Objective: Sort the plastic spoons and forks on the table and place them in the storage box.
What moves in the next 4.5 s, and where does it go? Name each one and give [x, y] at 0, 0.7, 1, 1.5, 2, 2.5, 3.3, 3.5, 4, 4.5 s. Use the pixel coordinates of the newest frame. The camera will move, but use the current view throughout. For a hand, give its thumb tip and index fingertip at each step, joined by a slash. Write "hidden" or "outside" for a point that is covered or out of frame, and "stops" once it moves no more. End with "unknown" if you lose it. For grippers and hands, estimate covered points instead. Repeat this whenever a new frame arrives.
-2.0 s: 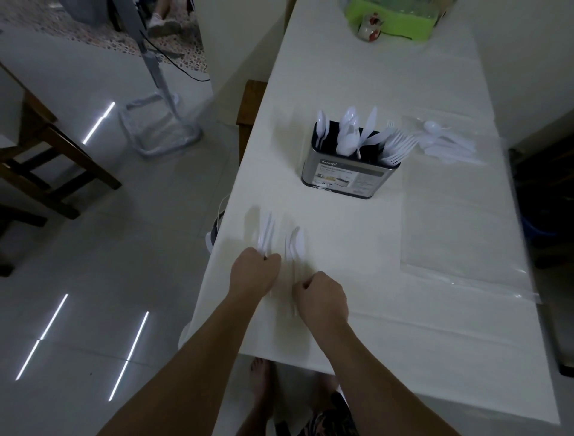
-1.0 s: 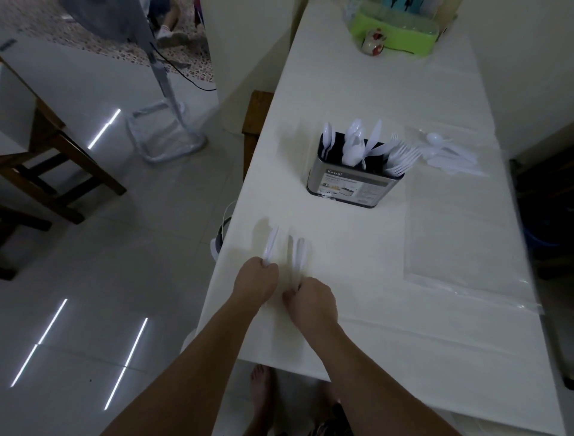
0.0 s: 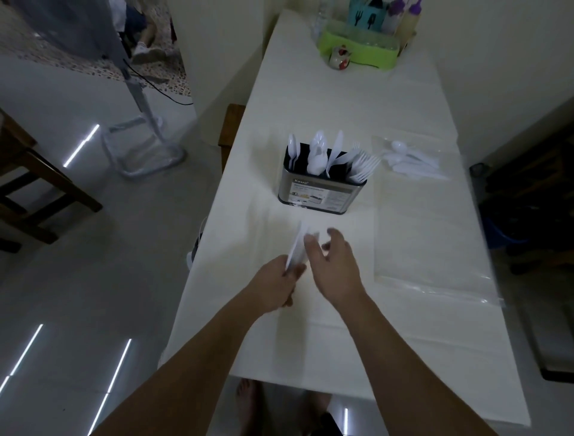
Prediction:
bunch of white plastic knives: [296, 252] [314, 257] [318, 255] [346, 215] [374, 182] [384, 153] [373, 151] [373, 151] [368, 152] [344, 160]
left hand: [303, 260]/[299, 274] [319, 273]/[306, 274] [320, 259]/[311, 252] [338, 218]/[330, 213] [319, 196]/[324, 179] [325, 170]/[325, 168] [334, 165]/[330, 158] [322, 174]/[331, 156] [324, 182]/[324, 184] [321, 179]/[325, 180]
right hand: [308, 235]/[324, 229] [331, 224]/[324, 236] [328, 230]/[332, 243] [354, 209]/[351, 210] [401, 170]/[399, 167] [414, 140]/[413, 136] [402, 132]/[401, 132] [402, 130]/[402, 131] [391, 132]/[392, 134] [350, 151]/[350, 151]

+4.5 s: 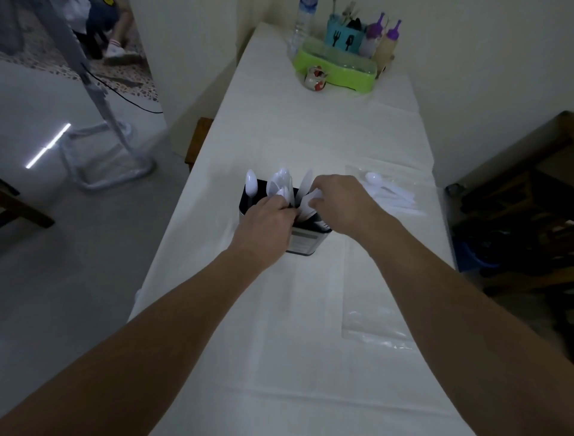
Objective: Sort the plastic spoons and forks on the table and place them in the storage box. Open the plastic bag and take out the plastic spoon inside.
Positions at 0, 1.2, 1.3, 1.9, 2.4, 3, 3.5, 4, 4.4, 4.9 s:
clear plastic bag: [381, 274] [381, 274] [381, 274] [381, 274] [381, 274] [411, 260] [411, 270] [385, 312] [357, 339] [327, 350]
bunch of white plastic spoons and forks: [390, 191] [390, 191] [390, 191] [390, 191] [390, 191] [390, 191] [390, 191] [499, 317] [458, 363] [414, 349]
left hand: [283, 224]/[287, 225] [284, 241]/[281, 246] [287, 248]/[284, 251] [361, 308]/[357, 285] [387, 316]/[377, 295] [367, 307]/[358, 289] [351, 310]/[346, 326] [304, 331]/[299, 352] [275, 355]/[278, 381] [234, 343]/[233, 360]
right hand: [314, 196]/[315, 194] [335, 213]/[337, 179] [349, 222]/[356, 185] [435, 313]/[447, 277] [423, 338]/[422, 304] [417, 351]/[415, 343] [430, 373]/[426, 360] [370, 387]/[365, 379] [301, 402]/[301, 399] [286, 387]/[292, 390]

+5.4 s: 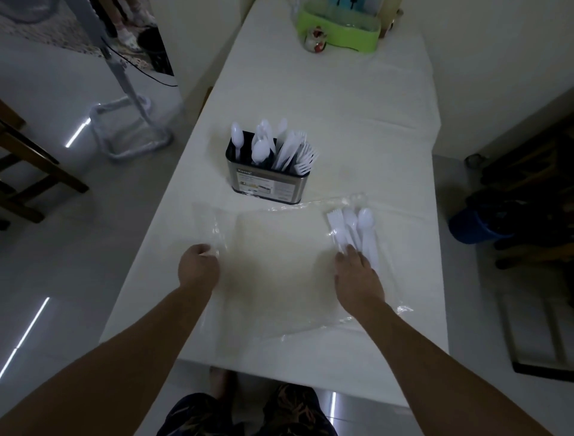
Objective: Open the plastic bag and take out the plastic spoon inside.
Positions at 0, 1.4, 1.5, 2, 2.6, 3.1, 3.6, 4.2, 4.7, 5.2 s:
clear plastic bag: [294, 268] [304, 269] [303, 267] [301, 262] [293, 264] [295, 263] [294, 250] [301, 247] [322, 260] [308, 268]
bunch of white plastic spoons and forks: [354, 236] [361, 253] [361, 253] [343, 251] [326, 255] [298, 258] [217, 266] [199, 261] [224, 257] [237, 245]
left hand: [213, 257]/[210, 248] [229, 268]/[217, 242] [229, 267]/[217, 242] [227, 270]/[214, 246] [220, 279]/[211, 255] stops
right hand: [340, 274]/[341, 254] [395, 257]/[390, 264] [395, 256]/[388, 264] [389, 236]/[383, 241] [363, 227]/[367, 230] [352, 209]/[348, 210] [352, 178]/[337, 179] [384, 171]/[372, 170] [413, 201]/[413, 212] [401, 255]/[401, 255]

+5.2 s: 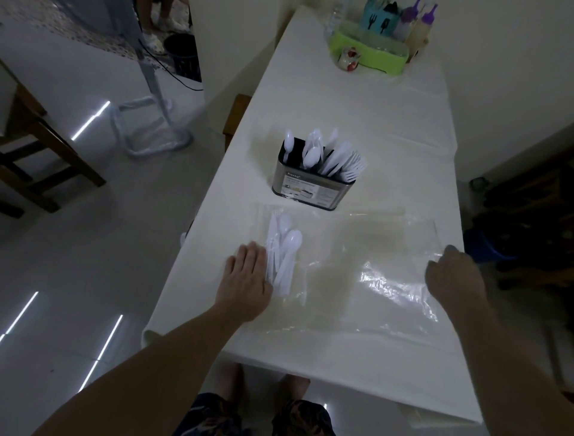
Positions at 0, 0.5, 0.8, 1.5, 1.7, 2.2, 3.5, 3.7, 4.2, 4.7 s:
clear plastic bag: [348, 271] [343, 272] [343, 272] [333, 272] [333, 269] [328, 266] [335, 270] stops
bunch of white plastic spoons and forks: [283, 253] [283, 253] [283, 253] [283, 253] [283, 253] [283, 253] [283, 253] [284, 249] [285, 244] [261, 237]
left hand: [266, 277]/[258, 249] [267, 271]/[259, 248] [250, 264]/[248, 244] [240, 260]/[242, 246] [247, 257]/[250, 259] [247, 261]/[246, 273] [249, 275]/[248, 277] [262, 281]/[279, 273] [275, 280]/[283, 280] [264, 268]/[262, 272]
right hand: [445, 263]/[442, 264] [311, 264]/[316, 249] [269, 265]/[272, 263] [263, 267]/[262, 269] [261, 265]/[263, 268] [262, 260]/[268, 266] [299, 261]/[295, 268] [301, 259]/[297, 266] [308, 258]/[305, 265] [301, 259]/[298, 265]

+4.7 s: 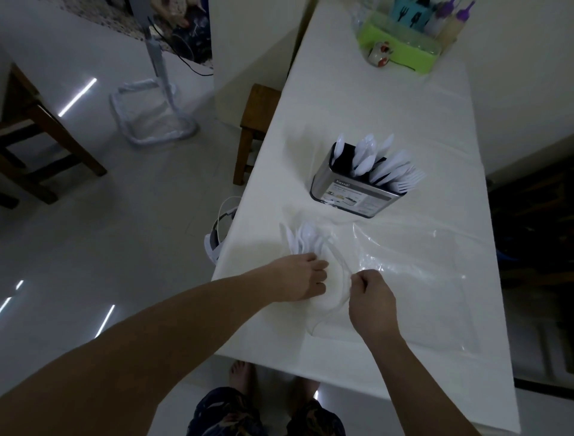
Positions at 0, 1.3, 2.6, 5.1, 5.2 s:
clear plastic bag: [390, 283] [404, 291] [403, 288] [416, 272] [417, 272]
bunch of white plastic spoons and forks: [307, 247] [311, 253] [306, 249] [308, 265] [310, 265]
left hand: [313, 281]/[307, 284] [334, 285]/[280, 248] [293, 266]/[282, 257] [322, 294]/[279, 267] [328, 296]/[283, 271]
right hand: [359, 275]/[354, 281] [348, 277]/[345, 284] [341, 277]/[337, 280] [477, 292]/[486, 278] [480, 291]/[488, 278]

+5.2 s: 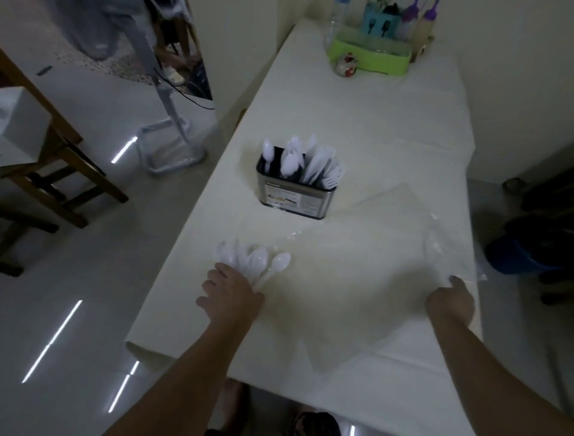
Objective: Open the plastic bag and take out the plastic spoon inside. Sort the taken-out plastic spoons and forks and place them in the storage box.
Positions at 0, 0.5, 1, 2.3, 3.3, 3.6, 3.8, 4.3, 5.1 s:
clear plastic bag: [375, 274] [379, 273] [375, 274] [416, 217] [405, 221] stops
bunch of white plastic spoons and forks: [242, 264] [237, 278] [237, 278] [237, 278] [237, 278] [237, 278] [237, 278] [244, 269] [238, 268]
white plastic spoon: hidden hidden hidden [354, 285] [356, 273] [304, 278] [276, 287] [276, 293] [275, 275]
left hand: [261, 296]/[216, 271] [288, 265]/[277, 242] [306, 240]/[304, 233] [350, 237]/[343, 226] [206, 285]/[200, 277] [213, 280]/[205, 277] [216, 279]/[209, 278] [245, 277]/[237, 279] [246, 267]/[241, 282]
right hand: [440, 292]/[454, 278] [438, 295]/[462, 296] [446, 293]/[449, 284] [399, 281]/[407, 267] [341, 289]/[357, 287] [295, 291]/[297, 293] [267, 295]/[268, 300] [266, 307]/[264, 314] [258, 283]/[252, 290]

